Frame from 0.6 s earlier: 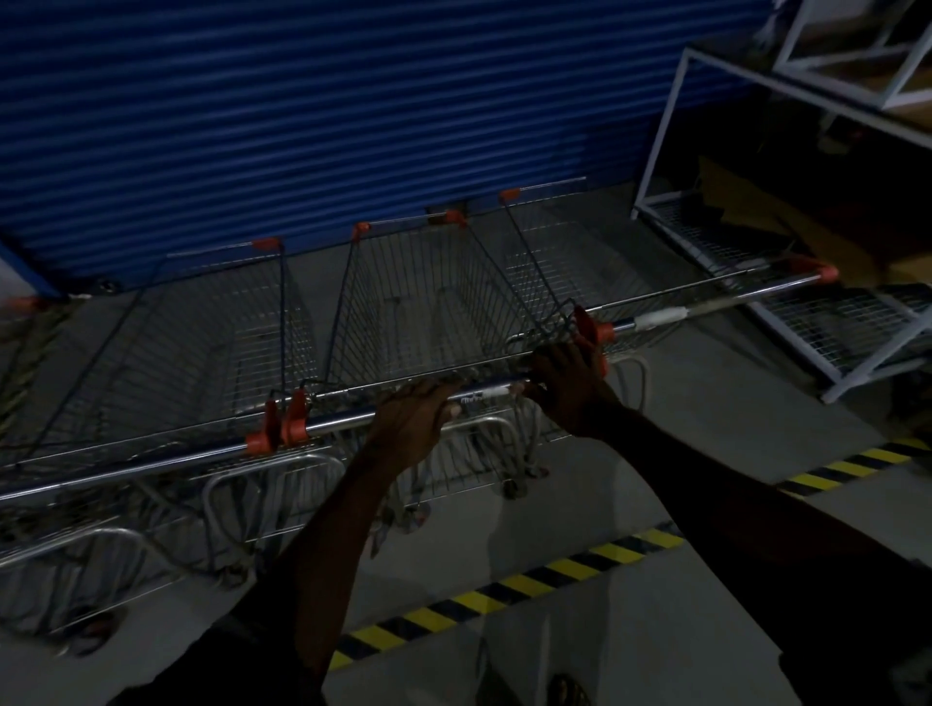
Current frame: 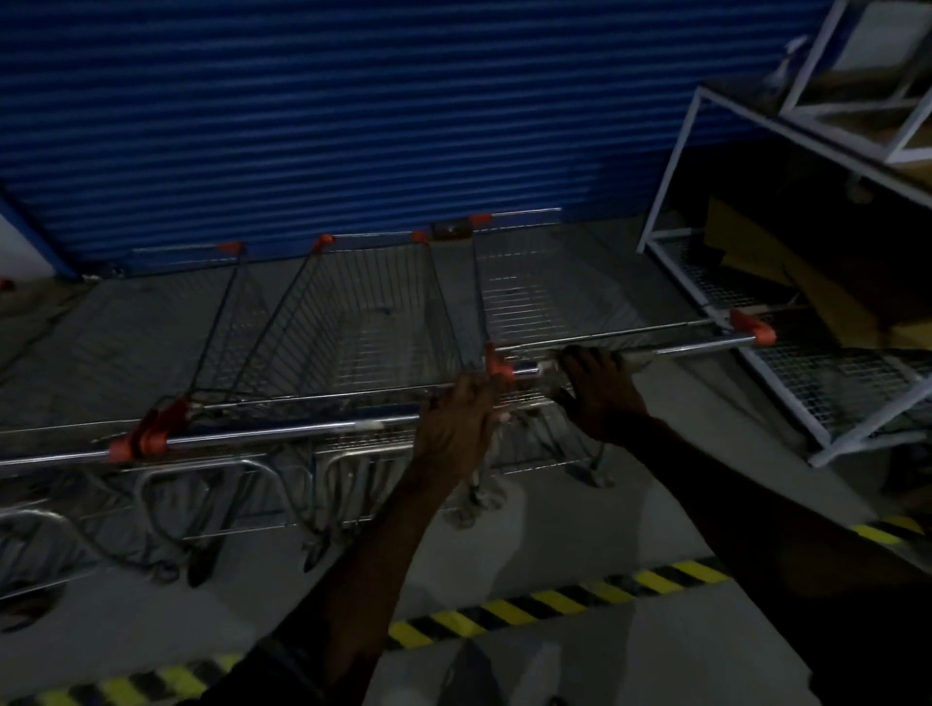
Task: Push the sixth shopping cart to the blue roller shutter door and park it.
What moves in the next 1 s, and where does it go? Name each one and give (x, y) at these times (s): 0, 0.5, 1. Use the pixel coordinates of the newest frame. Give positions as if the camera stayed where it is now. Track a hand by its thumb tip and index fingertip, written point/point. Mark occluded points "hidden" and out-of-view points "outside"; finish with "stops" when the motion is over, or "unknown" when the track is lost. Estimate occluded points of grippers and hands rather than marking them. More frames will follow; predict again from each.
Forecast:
metal shopping cart with orange corners: (357, 349) (391, 335) (397, 332)
right hand: (550, 389)/(558, 362) (544, 383)/(547, 377) (549, 390)/(547, 378)

